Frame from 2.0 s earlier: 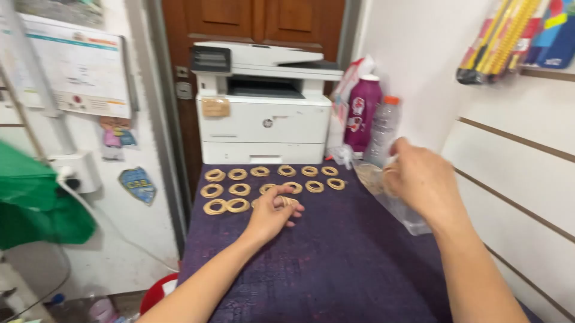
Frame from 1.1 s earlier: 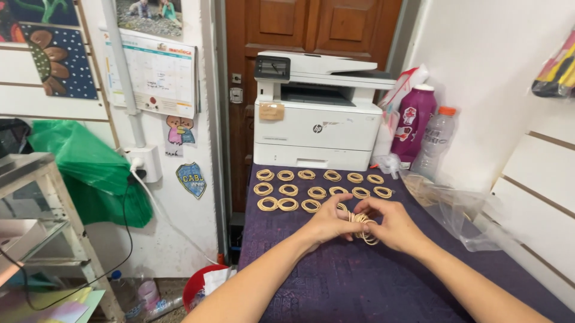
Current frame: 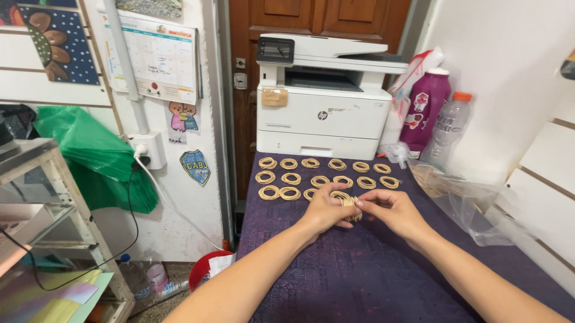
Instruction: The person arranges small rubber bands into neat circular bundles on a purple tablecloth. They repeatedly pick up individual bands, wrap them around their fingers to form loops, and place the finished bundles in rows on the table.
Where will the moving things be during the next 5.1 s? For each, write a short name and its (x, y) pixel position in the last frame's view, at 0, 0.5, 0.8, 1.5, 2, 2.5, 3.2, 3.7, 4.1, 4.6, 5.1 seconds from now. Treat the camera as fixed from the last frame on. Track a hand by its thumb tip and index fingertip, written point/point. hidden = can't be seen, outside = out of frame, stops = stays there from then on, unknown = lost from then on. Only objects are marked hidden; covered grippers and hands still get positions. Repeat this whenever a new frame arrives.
bunch of tan rubber bands: (347, 204) (337, 196) (338, 195) stops
tan rubber band: hidden (373, 192) (368, 197) (360, 197) hidden hidden hidden hidden hidden hidden hidden
left hand: (360, 213)/(346, 188) (348, 197)/(332, 182) (349, 197)/(335, 181) (349, 202)/(334, 184) (351, 202)/(336, 185) (354, 199)/(344, 185) (353, 198)/(345, 185) (353, 199)/(344, 186) (353, 202)/(341, 185) (348, 203)/(339, 184) (351, 200)/(341, 186)
right hand: (358, 204)/(355, 201) (376, 189)/(374, 187) (374, 204)/(371, 201) (373, 203)/(367, 200) (355, 206)/(354, 200) (358, 207)/(356, 200) (368, 198)/(364, 195) (368, 203)/(366, 200) (370, 204)/(369, 202) (357, 205)/(358, 199) (350, 206)/(351, 201)

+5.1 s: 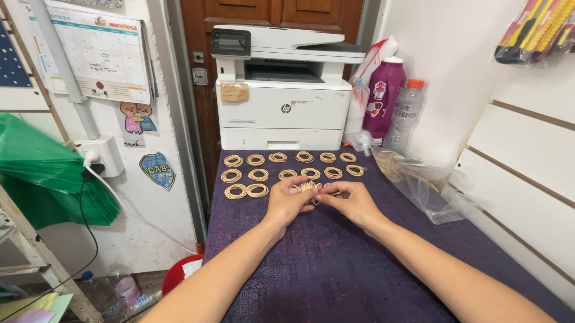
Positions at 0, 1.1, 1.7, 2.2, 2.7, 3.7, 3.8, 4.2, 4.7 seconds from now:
tan rubber band: (316, 196) (330, 188) (331, 189) (329, 189) hidden hidden hidden hidden hidden
tan rubber band: hidden hidden hidden hidden hidden (345, 178) (349, 178) (332, 189) (330, 190)
right hand: (316, 198)/(317, 192) (336, 194)/(332, 191) (337, 192)/(335, 190) (335, 195)/(333, 193) (329, 190)/(326, 187) (346, 179)/(348, 175) (350, 181)/(351, 179) (337, 196)/(336, 193) (338, 196)/(335, 192)

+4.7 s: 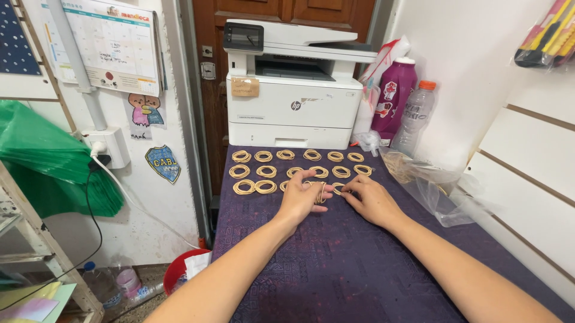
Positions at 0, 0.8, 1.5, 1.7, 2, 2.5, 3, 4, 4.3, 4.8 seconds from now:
tan rubber band: hidden hidden (341, 180) (359, 176) (347, 185) (340, 188) hidden hidden hidden hidden
tan rubber band: hidden hidden hidden hidden hidden hidden hidden (336, 188) (354, 181) (340, 188)
left hand: (320, 187)/(313, 174) (325, 188)/(315, 171) (327, 191)/(315, 174) (327, 191)/(316, 175) (326, 189)/(315, 175) (322, 195)/(314, 173) (321, 198)/(313, 174) (328, 203)/(311, 169) stops
right hand: (346, 195)/(343, 191) (332, 192)/(330, 190) (350, 180)/(348, 178) (360, 177)/(361, 173) (352, 188)/(352, 186) (347, 193)/(345, 190) (345, 188)/(343, 186) (340, 188)/(336, 188) (355, 177)/(352, 177) (346, 193)/(344, 189)

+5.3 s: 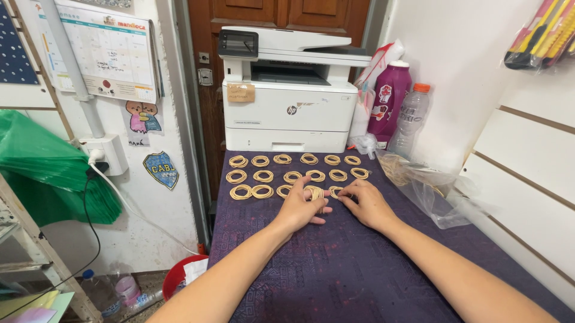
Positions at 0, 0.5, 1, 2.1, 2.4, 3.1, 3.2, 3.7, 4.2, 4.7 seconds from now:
tan rubber band: hidden hidden hidden (358, 179) (343, 188) (337, 192) hidden hidden hidden hidden
tan rubber band: hidden hidden hidden hidden hidden hidden hidden (324, 196) (336, 191) (355, 183)
right hand: (341, 198)/(339, 196) (342, 195)/(337, 190) (329, 195)/(327, 197) (359, 184)/(361, 181) (350, 193)/(352, 190) (345, 199)/(344, 196) (342, 196)/(341, 193) (325, 200)/(323, 199) (340, 191)/(339, 191) (356, 189)/(356, 186)

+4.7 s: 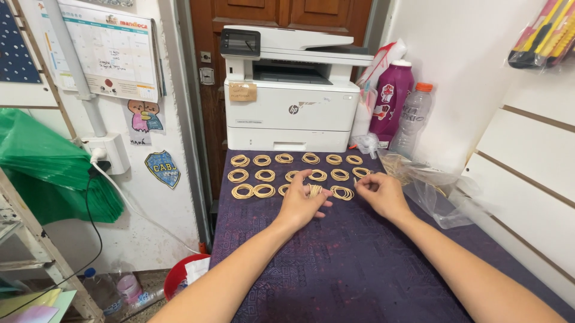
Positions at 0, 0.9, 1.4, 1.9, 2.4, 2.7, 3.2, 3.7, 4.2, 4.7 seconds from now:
tan rubber band: (357, 182) (339, 192) hidden hidden hidden hidden hidden hidden hidden hidden
tan rubber band: hidden hidden hidden (328, 195) (356, 183) (362, 184) (340, 193) hidden hidden hidden
tan rubber band: hidden hidden hidden hidden hidden hidden hidden (330, 197) (330, 200) (361, 182)
left hand: (325, 196)/(310, 174) (321, 205)/(308, 172) (321, 203)/(307, 169) (324, 207)/(313, 171) (320, 203)/(310, 170) (320, 204)/(311, 171) (326, 206)/(312, 172) (330, 207)/(312, 174) (333, 206)/(317, 177) (323, 198)/(318, 177)
right hand: (358, 187)/(358, 185) (345, 201)/(341, 195) (331, 198)/(328, 198) (330, 200)/(327, 198) (358, 182)/(356, 180) (361, 188)/(364, 185) (347, 201)/(345, 197) (334, 191)/(335, 201) (332, 194)/(331, 198) (362, 183)/(363, 182)

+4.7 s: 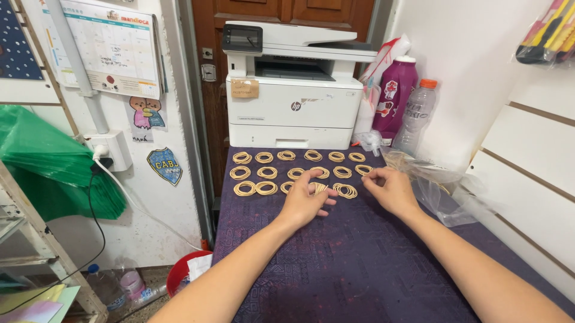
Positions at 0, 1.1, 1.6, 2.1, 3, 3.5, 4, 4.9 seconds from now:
bunch of tan rubber bands: (319, 188) (320, 190) (306, 186) (319, 192) (320, 191) (304, 179) (317, 192) (317, 186)
tan rubber band: (364, 179) (340, 189) hidden hidden hidden hidden hidden hidden
tan rubber band: hidden hidden hidden hidden (335, 194) (332, 212) stops
left hand: (326, 195)/(321, 174) (325, 196)/(322, 177) (313, 194)/(303, 170) (319, 198)/(310, 171) (330, 196)/(319, 173) (315, 179)/(309, 169) (318, 179)/(312, 169) (323, 188)/(316, 169)
right hand: (365, 180)/(366, 179) (348, 196)/(345, 193) (345, 195)/(346, 192) (345, 194)/(344, 187) (339, 192)/(337, 192) (340, 207)/(336, 211) (344, 201)/(342, 195) (345, 191)/(340, 192)

